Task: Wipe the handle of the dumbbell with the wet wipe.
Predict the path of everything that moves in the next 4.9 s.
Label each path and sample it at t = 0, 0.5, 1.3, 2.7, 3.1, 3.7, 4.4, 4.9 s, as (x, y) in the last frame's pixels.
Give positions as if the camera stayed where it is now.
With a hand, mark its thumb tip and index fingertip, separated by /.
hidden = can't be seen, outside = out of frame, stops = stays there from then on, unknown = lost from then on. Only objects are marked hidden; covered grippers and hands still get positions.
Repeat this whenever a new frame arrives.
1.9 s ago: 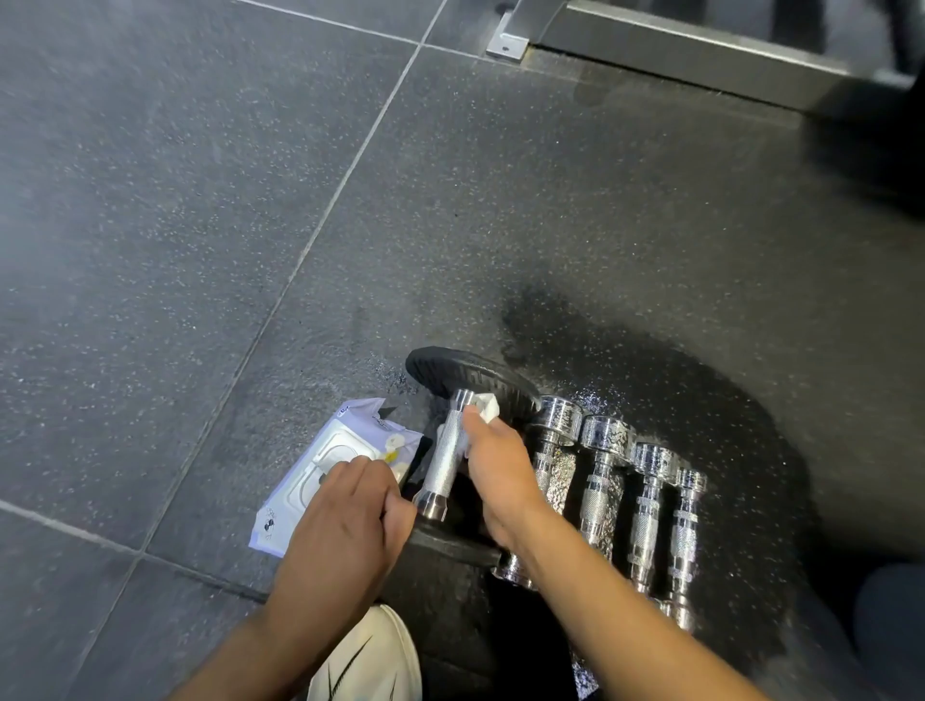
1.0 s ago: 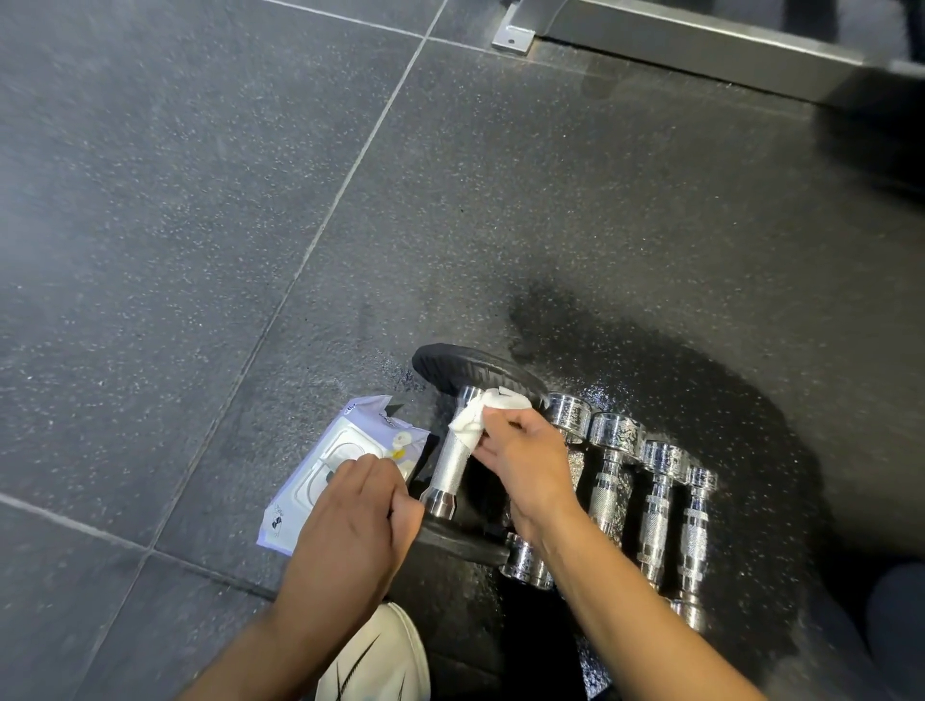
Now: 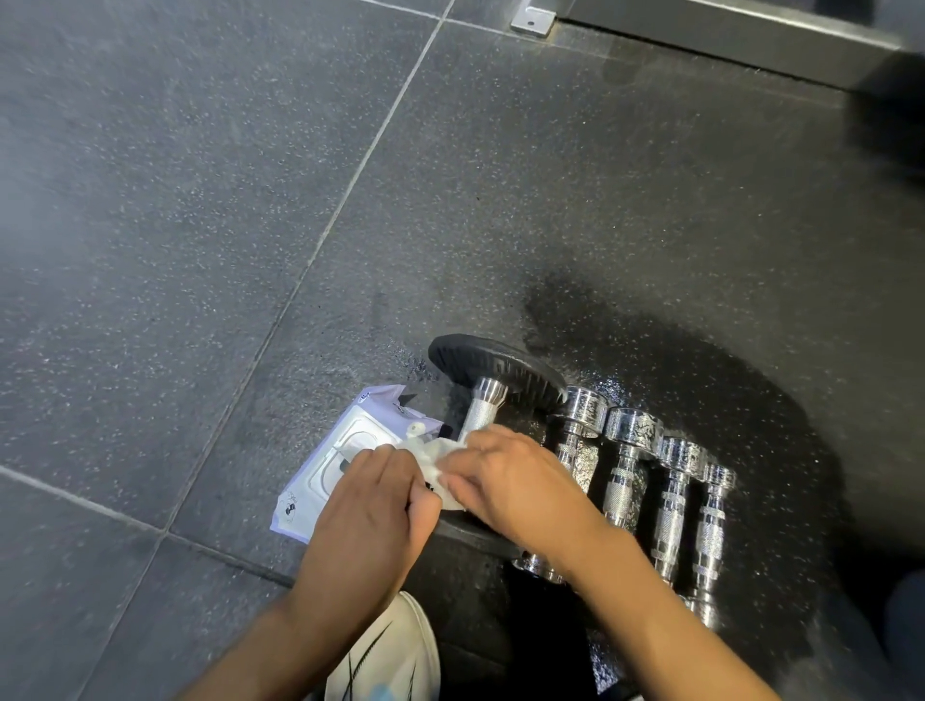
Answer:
white wet wipe: (437, 467) (483, 454) (441, 459) (507, 433) (487, 474) (477, 480) (498, 448) (499, 409)
right hand: (445, 472)/(445, 472) (482, 480)/(468, 483) (489, 514)/(441, 476) (492, 433)/(513, 418) (471, 499)/(467, 482) (444, 492)/(474, 479) (493, 471)/(494, 465) (500, 414)/(484, 405)

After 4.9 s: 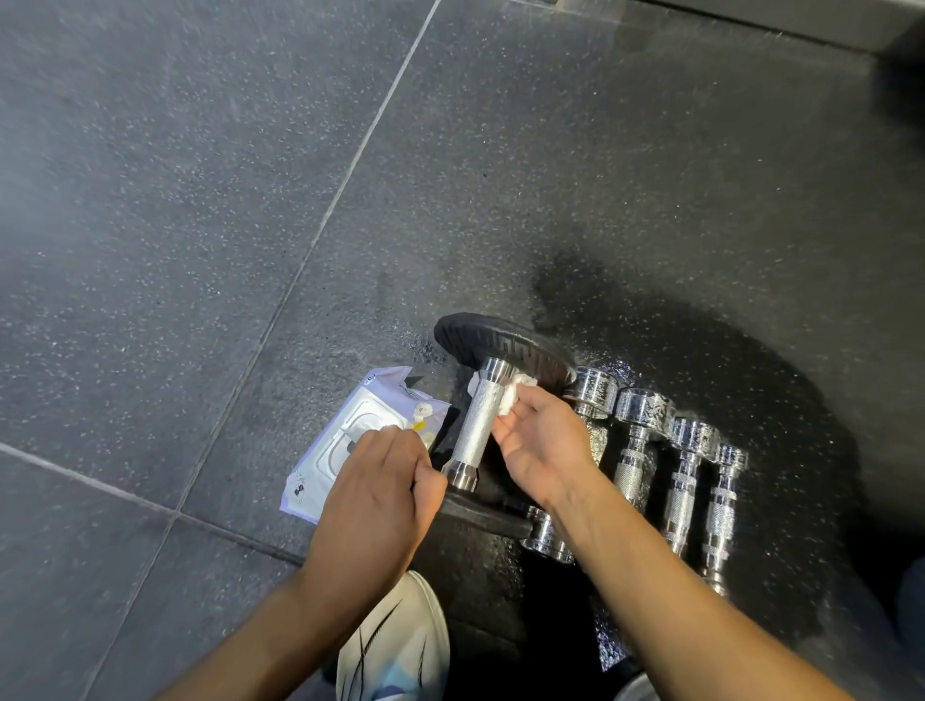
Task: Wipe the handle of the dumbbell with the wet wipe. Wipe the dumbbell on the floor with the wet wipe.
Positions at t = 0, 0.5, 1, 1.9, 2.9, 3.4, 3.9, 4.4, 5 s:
white wet wipe: (507, 390) (464, 385) (509, 393) hidden (612, 401) (585, 396) (584, 384) (555, 480) (551, 504)
left hand: (418, 463)/(416, 478) (420, 460)/(416, 478) (418, 465)/(417, 482) (427, 461)/(422, 480) (429, 463)/(425, 475) (505, 483)/(508, 481) (496, 485)/(511, 484) (495, 477)/(511, 485) (492, 474)/(509, 483)
right hand: (508, 395)/(492, 386) (511, 389)/(470, 378) (523, 400)/(509, 380) (438, 429)/(445, 432) (643, 401)/(624, 385) (592, 431)/(572, 403) (620, 421)/(587, 395) (581, 518)/(543, 501) (543, 518)/(549, 494)

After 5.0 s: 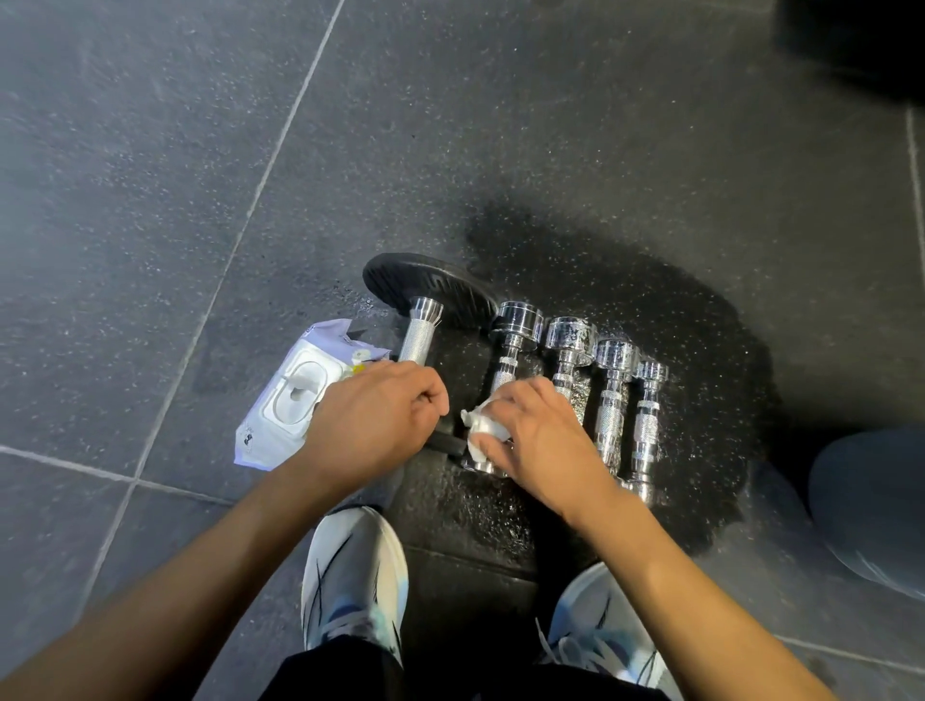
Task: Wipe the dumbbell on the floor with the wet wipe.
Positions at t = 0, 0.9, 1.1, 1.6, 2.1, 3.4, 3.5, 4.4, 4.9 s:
white wet wipe: (486, 425) (510, 432) (512, 451) (503, 432) (481, 424) (489, 392) (491, 365) (516, 337) (506, 340)
left hand: (418, 394)/(437, 402) (413, 397)/(432, 401) (413, 397)/(432, 401) (412, 396)/(430, 403) (412, 401)/(428, 403) (417, 408)/(425, 422) (422, 425)/(440, 425) (478, 447)/(511, 416) (481, 444)/(508, 418)
right hand: (477, 436)/(485, 417) (515, 453)/(517, 436) (513, 485)/(514, 472) (507, 458)/(509, 451) (489, 439)/(486, 430) (499, 390)/(505, 386) (508, 364)/(516, 368) (504, 376)/(501, 335) (492, 364)/(493, 329)

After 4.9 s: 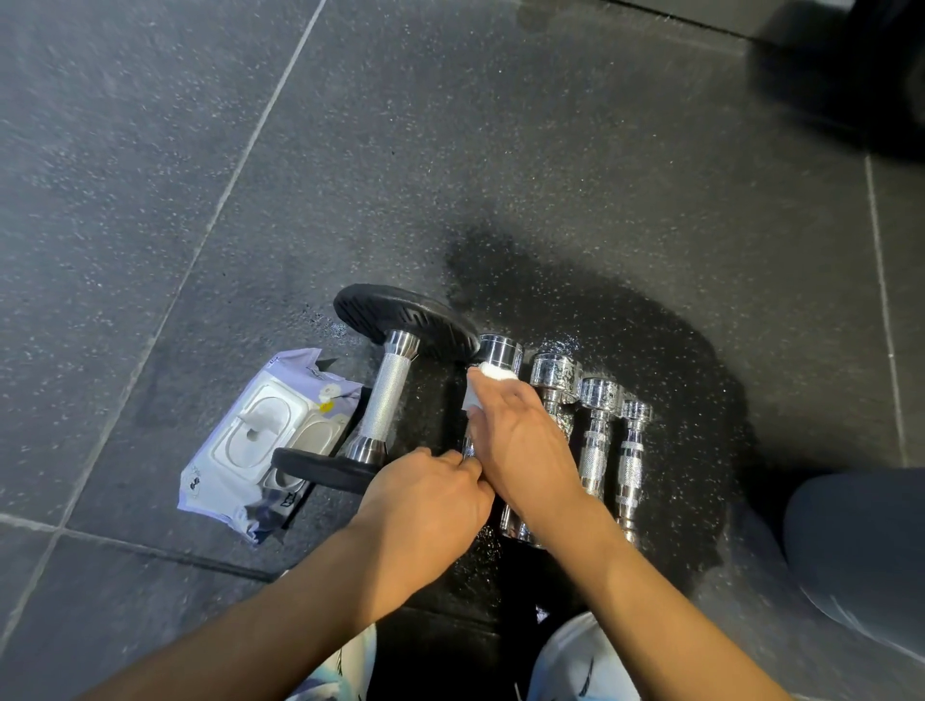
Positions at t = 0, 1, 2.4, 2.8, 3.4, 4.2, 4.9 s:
white wet wipe: (488, 380) (481, 375) (490, 403) (492, 421) (495, 449) (486, 446) (488, 438)
left hand: (460, 494)/(489, 463) (449, 494)/(463, 488) (458, 487)/(498, 455) (457, 492)/(488, 468) (456, 465)/(479, 455) (440, 452)/(466, 413) (454, 446)/(469, 401)
right hand: (473, 406)/(475, 367) (470, 396)/(460, 365) (492, 420)/(480, 381) (494, 456)/(486, 462) (471, 490)/(470, 474) (448, 497)/(446, 473) (477, 485)/(456, 470)

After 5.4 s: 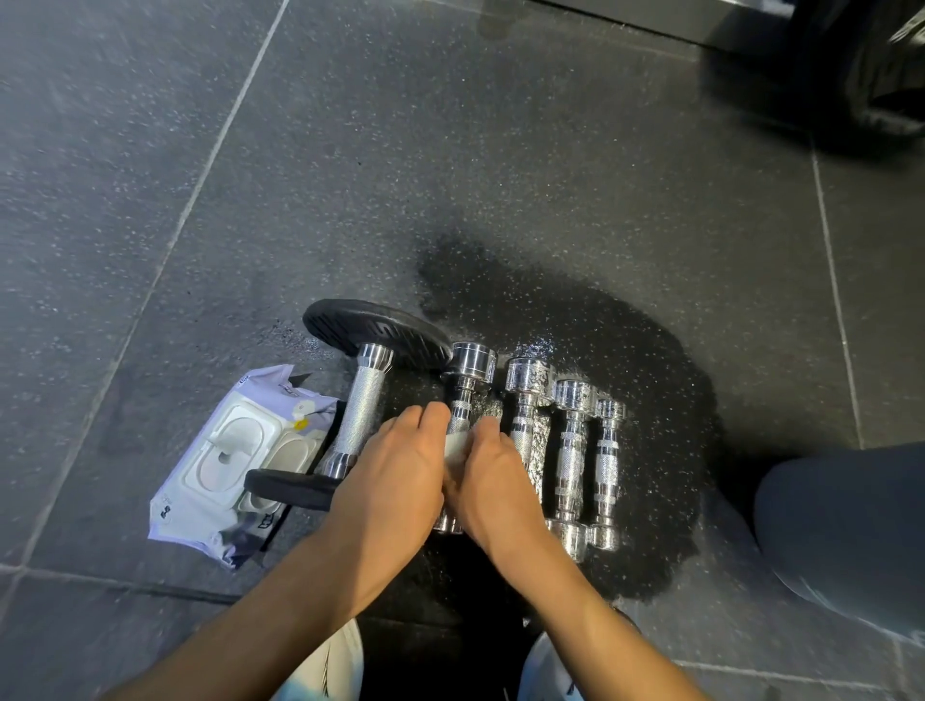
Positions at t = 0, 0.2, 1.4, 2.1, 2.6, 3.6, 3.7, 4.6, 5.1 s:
white wet wipe: (458, 447) (462, 419) (457, 454) (456, 393) (463, 432) (471, 406) (474, 402) (470, 417) (467, 407)
left hand: (417, 463)/(449, 415) (412, 454)/(452, 419) (407, 471)/(445, 426) (414, 461)/(452, 420) (410, 464)/(450, 428) (455, 444)/(462, 425) (467, 429)/(467, 401) (463, 429)/(467, 442) (461, 401)/(473, 417)
right hand: (445, 455)/(466, 437) (459, 433)/(465, 424) (447, 459)/(462, 454) (461, 391)/(477, 406) (449, 449)/(461, 449) (486, 469)/(453, 445) (489, 467)/(463, 441) (472, 471)/(464, 425) (476, 459)/(460, 426)

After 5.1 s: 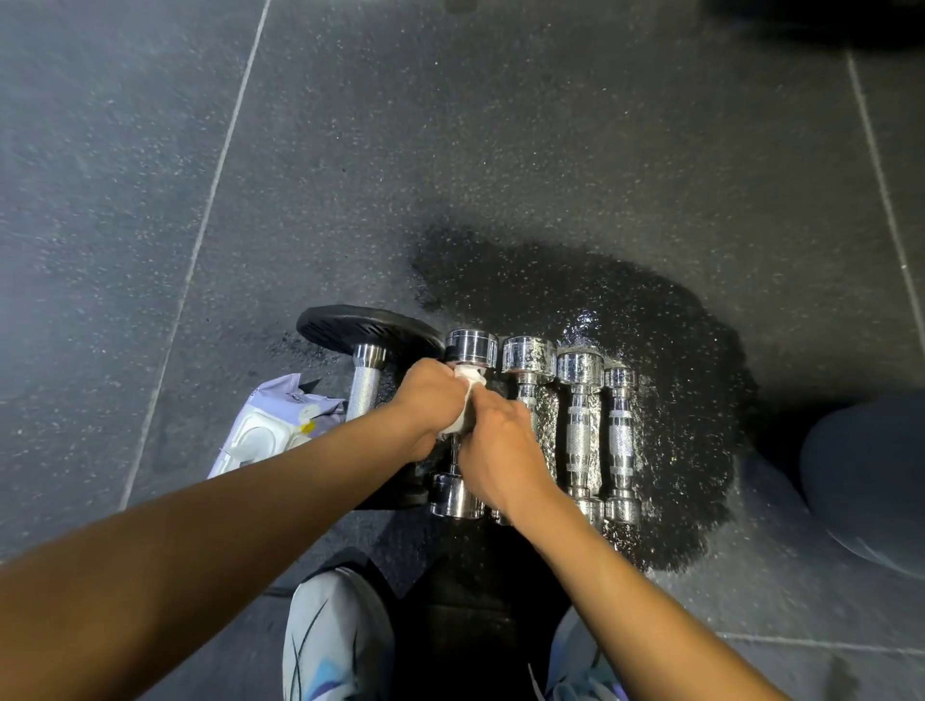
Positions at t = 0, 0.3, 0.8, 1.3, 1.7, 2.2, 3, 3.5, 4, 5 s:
white wet wipe: (464, 393) (461, 413) (461, 439) (461, 404) (464, 411) (459, 442) (446, 429) (495, 468) (501, 506) (460, 348)
left hand: (460, 388)/(469, 403) (461, 407)/(464, 418) (459, 468)/(460, 452) (455, 404)/(470, 392) (463, 407)/(467, 410) (457, 465)/(440, 450) (446, 421)/(462, 403) (486, 502)/(488, 491) (505, 472)/(502, 478) (482, 433)/(479, 423)
right hand: (476, 443)/(459, 413) (480, 448)/(463, 430) (482, 470)/(466, 455) (486, 428)/(469, 394) (489, 442)/(466, 414) (482, 477)/(457, 465) (519, 430)/(491, 423) (550, 438)/(524, 433) (555, 437)/(532, 430) (505, 337)/(488, 333)

